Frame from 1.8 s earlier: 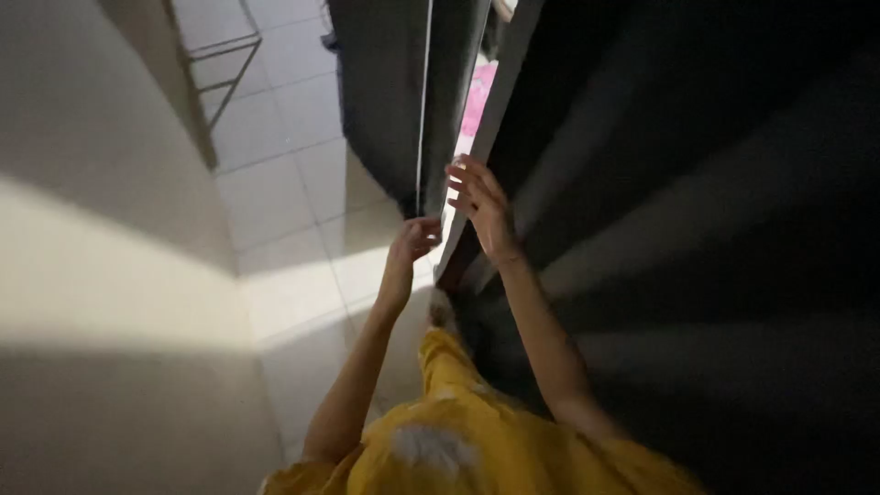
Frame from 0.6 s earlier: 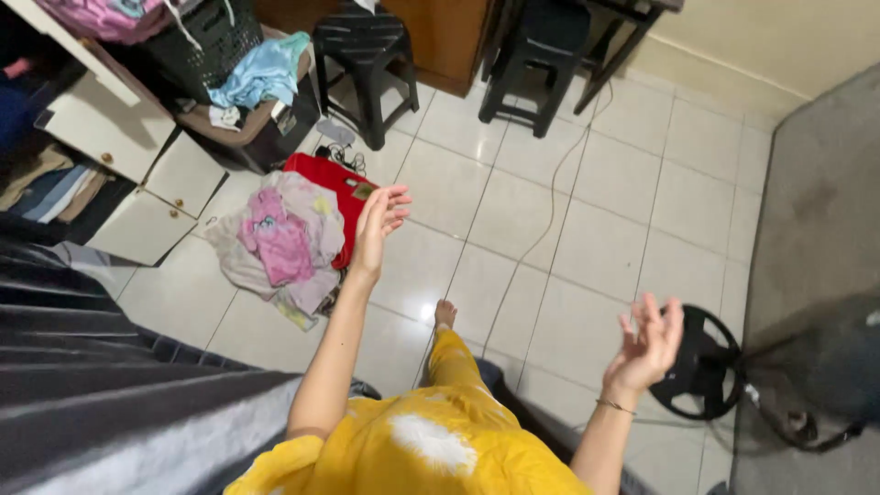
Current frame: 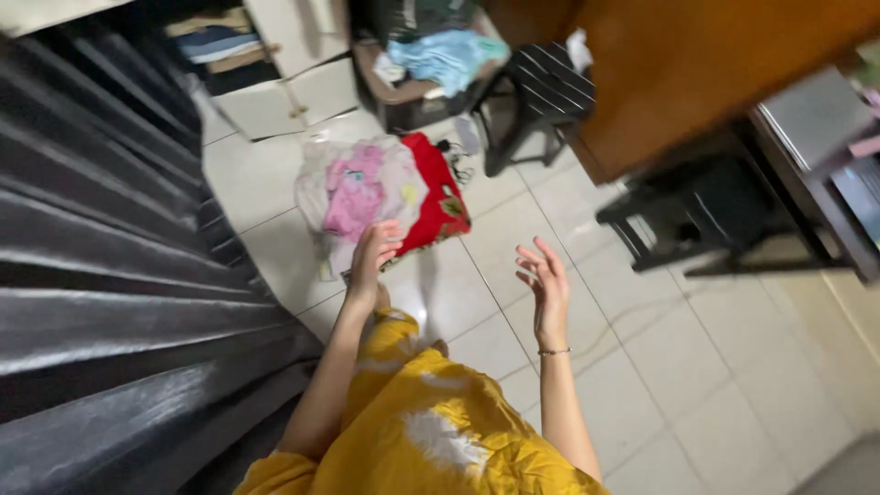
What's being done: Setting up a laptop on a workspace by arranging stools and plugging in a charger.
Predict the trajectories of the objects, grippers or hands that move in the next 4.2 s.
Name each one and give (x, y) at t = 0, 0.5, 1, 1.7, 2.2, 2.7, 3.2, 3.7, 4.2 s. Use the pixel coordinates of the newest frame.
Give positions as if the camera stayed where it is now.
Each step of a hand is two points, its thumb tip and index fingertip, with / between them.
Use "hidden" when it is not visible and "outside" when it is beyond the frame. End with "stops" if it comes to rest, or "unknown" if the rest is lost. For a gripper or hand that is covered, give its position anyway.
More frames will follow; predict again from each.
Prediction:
left hand: (377, 230)/(393, 224) (267, 171)/(290, 166) (214, 100)/(241, 102) (431, 64)/(446, 64) (464, 43)/(478, 51) outside/(525, 12) (616, 23)/(624, 42) (678, 51)/(685, 69) (711, 49)/(718, 66)
right hand: (543, 262)/(539, 239) (434, 166)/(425, 156) (374, 109)/(367, 103) (590, 161)/(582, 153) (642, 112)/(633, 106) (665, 51)/(654, 49) (724, 131)/(716, 130) (795, 178)/(786, 175) (816, 176)/(812, 178)

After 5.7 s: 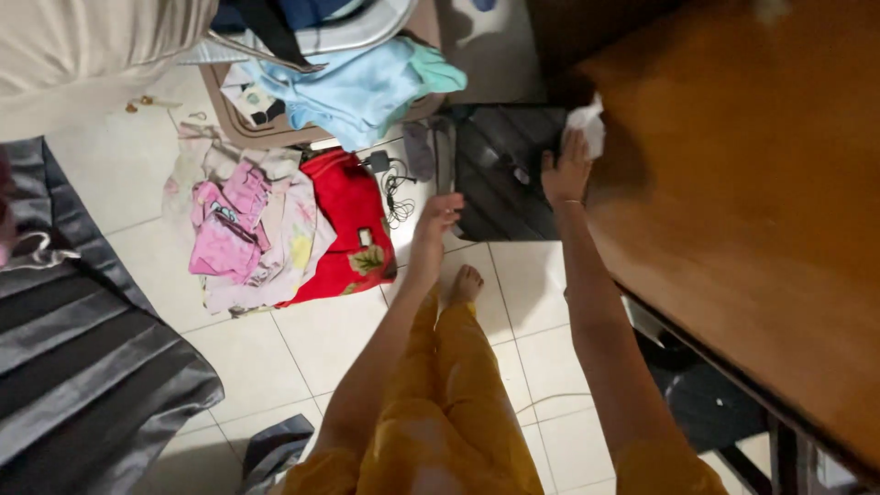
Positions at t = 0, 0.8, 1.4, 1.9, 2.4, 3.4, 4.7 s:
black plastic stool with cracked seat: (506, 172) (502, 165) (488, 283) (511, 404) (588, 468) (693, 455) (680, 452)
taller black plastic stool: (694, 392) (694, 392) (694, 392) (694, 392) (694, 392) (694, 392) (625, 337)
crumpled white tissue: (586, 127) (369, 84) stops
left hand: (441, 210)/(455, 199) (448, 194)/(429, 175) (452, 282)/(434, 257) (475, 390)/(470, 356) (559, 447)/(558, 415) (680, 422)/(671, 390) (592, 356)/(580, 341)
right hand: (546, 152)/(565, 125) (570, 164)/(612, 153) (518, 332)/(530, 320) (518, 465)/(531, 458) outside (703, 491)/outside (674, 489)/outside

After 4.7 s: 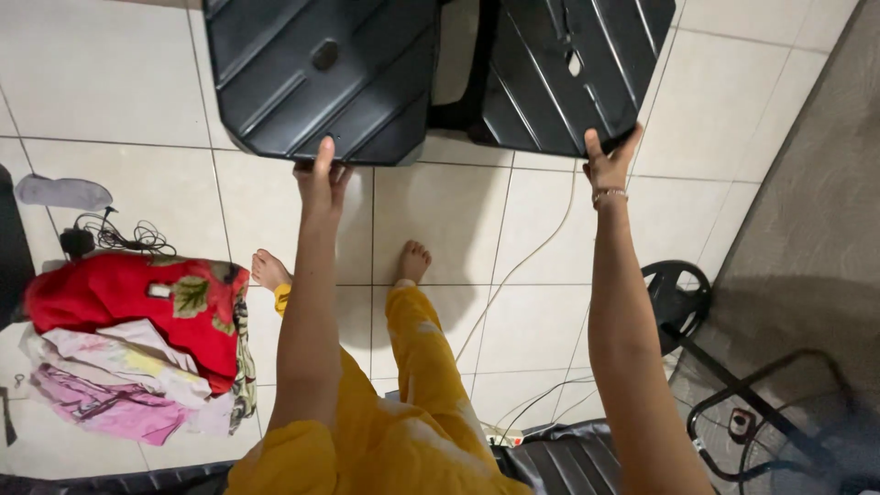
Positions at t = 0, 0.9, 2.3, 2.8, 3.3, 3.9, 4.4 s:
black plastic stool with cracked seat: (573, 66) (476, 122) stops
taller black plastic stool: (325, 69) (299, 96) stops
black laptop charger with cord: (85, 239) (85, 239) outside outside (198, 255) (393, 216) (584, 189)
left hand: (329, 144)/(320, 135) (208, 221)/(188, 220) outside outside (100, 330)/(57, 292) (376, 324)/(395, 285) (691, 290)/(705, 209)
right hand: (585, 128)/(627, 117) (358, 192)/(372, 154) outside outside (282, 320)/(275, 312) (526, 371)/(538, 366) (672, 249)/(679, 236)

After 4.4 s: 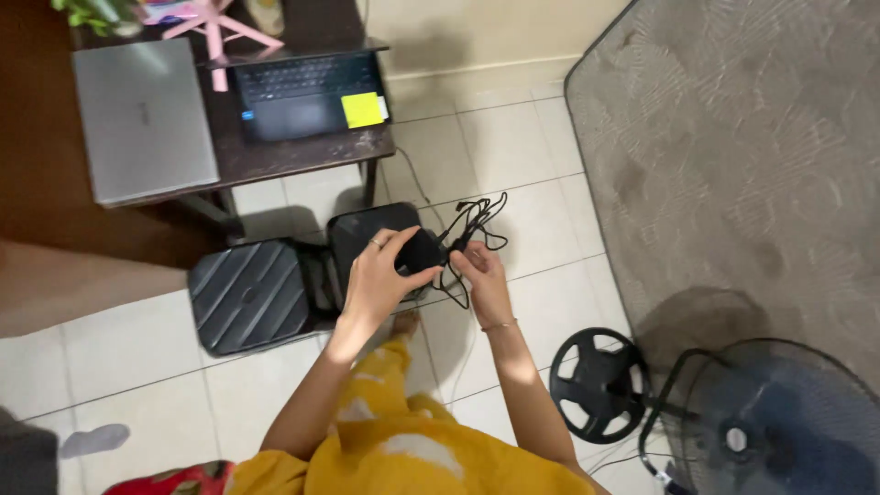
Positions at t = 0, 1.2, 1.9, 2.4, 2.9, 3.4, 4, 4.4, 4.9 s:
black laptop charger with cord: (425, 253) outside outside outside outside stops
left hand: (436, 269)/(413, 227) outside (334, 6)/(293, 22) outside/(282, 5) outside outside outside outside outside
right hand: (459, 258)/(463, 249) outside (306, 13)/(310, 19) outside outside outside outside outside outside

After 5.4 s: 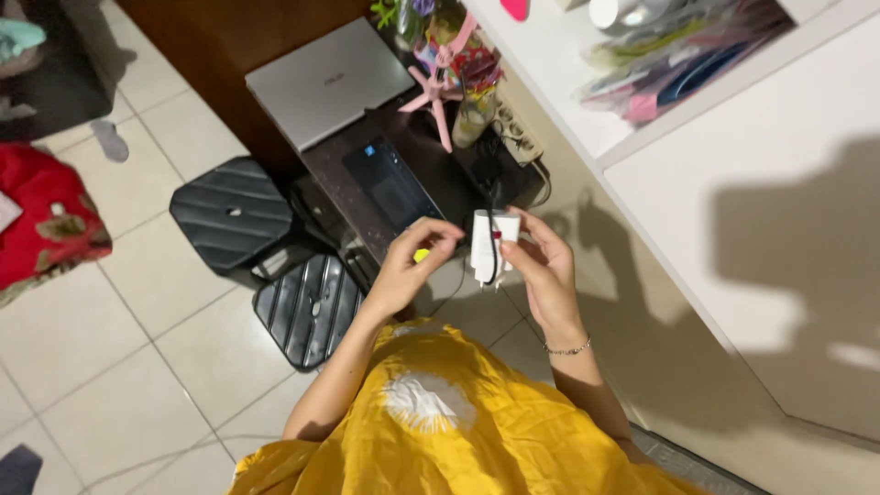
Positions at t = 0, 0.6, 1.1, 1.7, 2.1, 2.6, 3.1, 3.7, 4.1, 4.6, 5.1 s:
white charger with black cable: (492, 245) (462, 244) (474, 268) (487, 274) (471, 264) (483, 273) (514, 259) (616, 200) (603, 168) (607, 264) (643, 251)
left hand: (448, 242)/(453, 232) (452, 248)/(451, 247) (469, 277)/(458, 273) (482, 277)/(471, 273) (464, 266)/(455, 264) (475, 274)/(475, 259) (446, 381)/(460, 343) (533, 337)/(533, 328) (553, 357)/(569, 357) (551, 206)/(572, 214) (546, 218)/(556, 226)
right hand: (505, 244)/(510, 208) (524, 358)/(519, 356) (511, 294)/(498, 279) (523, 292)/(512, 311) (523, 335)/(524, 295) (506, 280)/(499, 251) (532, 263)/(517, 253) (614, 210)/(629, 189) (613, 174)/(619, 156) (621, 240)/(595, 235) (653, 241)/(641, 230)

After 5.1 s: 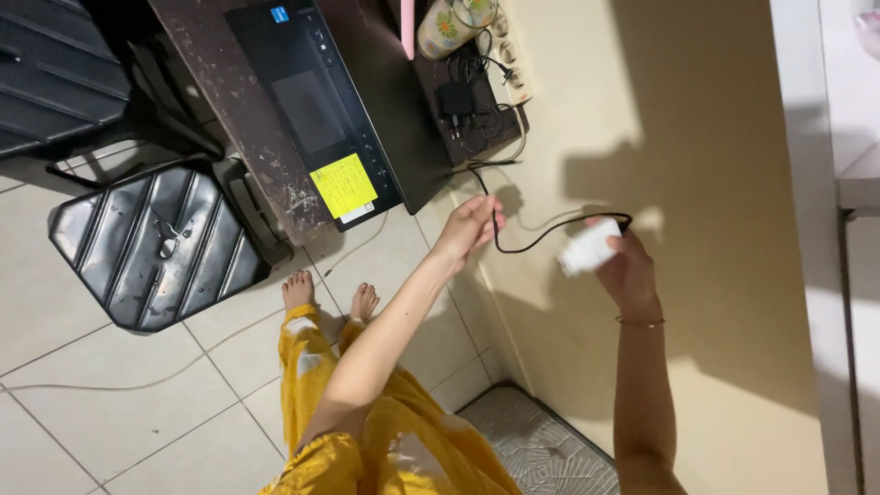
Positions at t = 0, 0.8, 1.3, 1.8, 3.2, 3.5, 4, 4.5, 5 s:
white charger with black cable: (591, 246) (630, 150) (622, 21) outside outside outside outside outside outside
left hand: (488, 194)/(498, 206) (458, 264)/(464, 258) (413, 231)/(415, 226) (460, 220)/(467, 219) (513, 185)/(522, 188) (511, 179)/(521, 180) (510, 176)/(520, 179) (506, 183)/(513, 188) (523, 185)/(535, 205)
right hand: (606, 236)/(593, 221) (630, 168)/(633, 144) (616, 15)/outside outside outside outside outside (536, 161)/(525, 160) (630, 141)/(625, 142)

